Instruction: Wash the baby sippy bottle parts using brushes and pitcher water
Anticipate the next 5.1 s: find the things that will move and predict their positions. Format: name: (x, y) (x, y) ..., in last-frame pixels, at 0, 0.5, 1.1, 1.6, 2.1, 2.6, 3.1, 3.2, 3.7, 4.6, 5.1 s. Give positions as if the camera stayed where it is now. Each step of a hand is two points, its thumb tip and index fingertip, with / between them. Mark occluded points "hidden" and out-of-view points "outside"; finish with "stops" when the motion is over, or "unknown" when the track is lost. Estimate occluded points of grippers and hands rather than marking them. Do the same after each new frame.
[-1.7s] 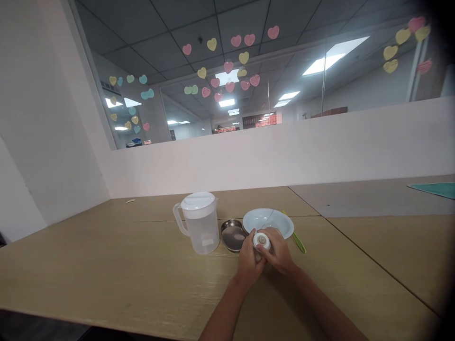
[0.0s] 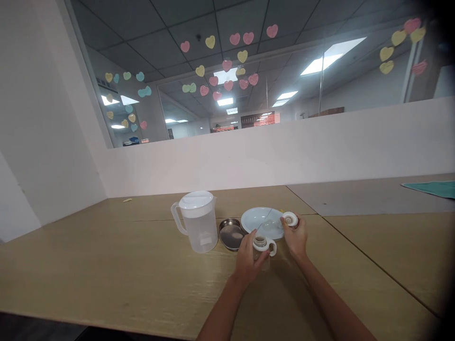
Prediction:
white screw collar ring: (289, 220) (276, 223) (277, 226) (277, 225) (277, 226) (284, 223) (284, 227) (283, 227) (282, 226) (284, 228) hidden
left hand: (267, 252)/(257, 231) (267, 252)/(258, 231) (267, 252)/(259, 231) (268, 251)/(259, 231) (267, 251)/(259, 232) (267, 251)/(259, 231) (267, 251)/(259, 231) (267, 251)/(259, 231) (267, 251)/(259, 232) (267, 252)/(259, 231) (241, 236)/(225, 222)
right hand: (283, 217)/(291, 214) (272, 221)/(274, 217) (275, 221)/(278, 221) (279, 218)/(279, 224) (281, 218)/(281, 226) (289, 216)/(287, 224) (292, 218)/(283, 224) (291, 218)/(283, 225) (285, 218)/(282, 220) (286, 222)/(285, 222) (268, 228)/(275, 230)

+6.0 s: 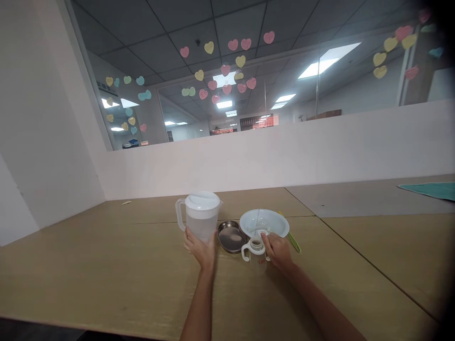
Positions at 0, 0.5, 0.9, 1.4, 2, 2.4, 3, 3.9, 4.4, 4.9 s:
translucent lidded pitcher: (202, 219) (216, 219) (217, 219) (218, 221) (217, 218) (213, 215) (218, 217) (226, 222) (217, 215) (199, 221)
left hand: (212, 229)/(187, 226) (218, 233)/(206, 220) (219, 234)/(211, 220) (219, 235)/(213, 220) (221, 232)/(204, 221) (215, 231)/(194, 222) unknown

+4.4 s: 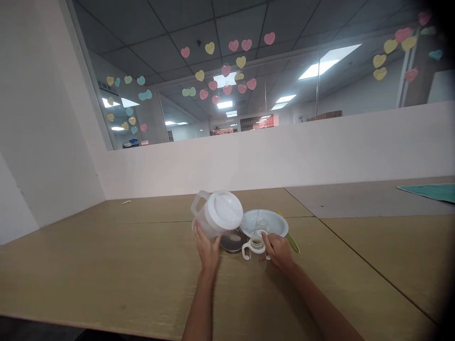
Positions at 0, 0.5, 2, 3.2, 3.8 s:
translucent lidded pitcher: (217, 215) (199, 221) (196, 223) stops
yellow sponge brush with green handle: (291, 240) (291, 240) (290, 220) (282, 210) (279, 212)
clear straw with white weight: hidden hidden (255, 222) (256, 202) (254, 200)
left hand: (219, 231)/(198, 221) (211, 230)/(184, 231) (254, 223)/(259, 222) (260, 200)/(262, 207) (257, 196)/(259, 203)
right hand: (263, 234)/(266, 247) (263, 234)/(267, 247) (291, 227)/(292, 224) (289, 226)/(286, 220) (288, 226)/(285, 222)

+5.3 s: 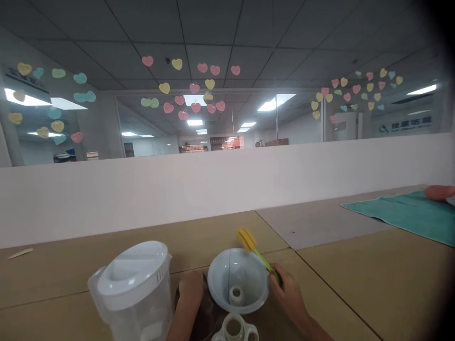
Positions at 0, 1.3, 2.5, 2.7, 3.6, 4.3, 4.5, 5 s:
yellow sponge brush with green handle: (258, 255) (262, 261) (257, 268) (258, 268) (261, 263) (261, 265) (265, 265) (257, 264)
clear dome bottle cap: hidden (238, 258) (202, 272) (201, 274) (197, 287) stops
clear silicone nipple: hidden hidden hidden hidden hidden (248, 286) (243, 269) (230, 259)
right hand: (271, 273)/(266, 271) (278, 281)/(272, 277) (278, 286)/(273, 278) (278, 287)/(272, 280) (283, 284)/(277, 278) (282, 285)/(277, 279) (285, 287)/(279, 281) (277, 290)/(271, 281)

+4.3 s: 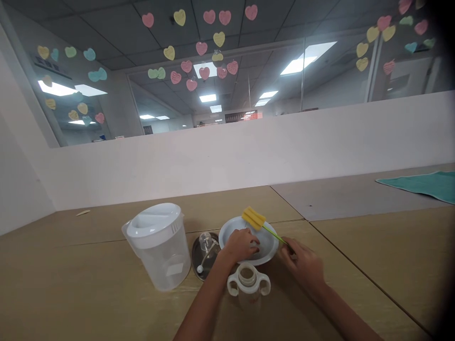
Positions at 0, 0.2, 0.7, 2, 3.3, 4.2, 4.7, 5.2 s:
sippy bottle with white handles: (249, 286) (249, 286) (249, 286) (249, 286) (249, 286) (251, 295) (257, 286) (228, 224)
white screw collar ring: (244, 252) (244, 252) (244, 252) (244, 252) (213, 252) (215, 263) stops
yellow sponge brush with green handle: (267, 229) (271, 229) (263, 228) (263, 229) (264, 237) (275, 223) (279, 220) (262, 237)
clear silicone nipple: (254, 245) (249, 231) (235, 220) (216, 264) (216, 264) hidden hidden hidden
left hand: (259, 249)/(259, 244) (256, 234)/(256, 232) (244, 219)/(244, 220) (218, 249)/(223, 244) (213, 258)/(214, 243) (267, 307)/(267, 269) (261, 299)/(265, 262) (234, 233)/(238, 213)
right hand: (287, 246)/(282, 241) (290, 248)/(285, 243) (281, 249)/(276, 243) (282, 249)/(279, 246) (286, 256)/(281, 251) (293, 245)/(288, 241) (294, 242)/(290, 239) (286, 255)/(282, 250)

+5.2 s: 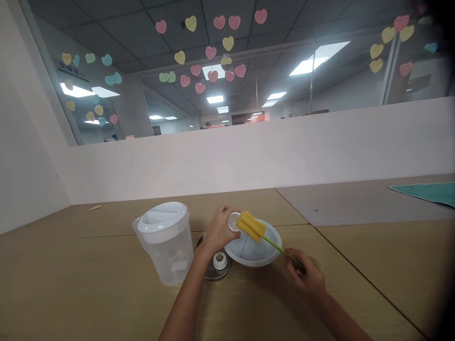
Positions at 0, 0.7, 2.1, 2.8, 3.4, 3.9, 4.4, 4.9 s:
sippy bottle with white handles: (232, 224) (239, 223) (255, 283) (255, 288) stops
yellow sponge brush with green handle: (265, 239) (265, 241) (284, 251) (296, 280) stops
thin wire straw brush: (244, 246) (244, 246) (244, 246) (246, 243) (241, 234) (270, 192) (264, 198) (263, 225)
clear straw with white weight: (208, 258) (208, 258) (208, 258) (207, 261) (210, 259) (233, 219) (243, 222) (248, 226)
left hand: (237, 233)/(242, 214) (251, 236)/(259, 230) (263, 294)/(267, 251) (218, 244)/(219, 247) (214, 251)/(217, 250) (229, 221)/(232, 221) (245, 217)/(250, 216) (250, 221)/(253, 219)
right hand: (288, 257)/(285, 253) (285, 256)/(280, 251) (288, 261)/(292, 270) (255, 232)/(249, 227) (246, 226)/(242, 226) (252, 207)/(252, 196) (252, 211)/(250, 212) (276, 208)/(272, 228)

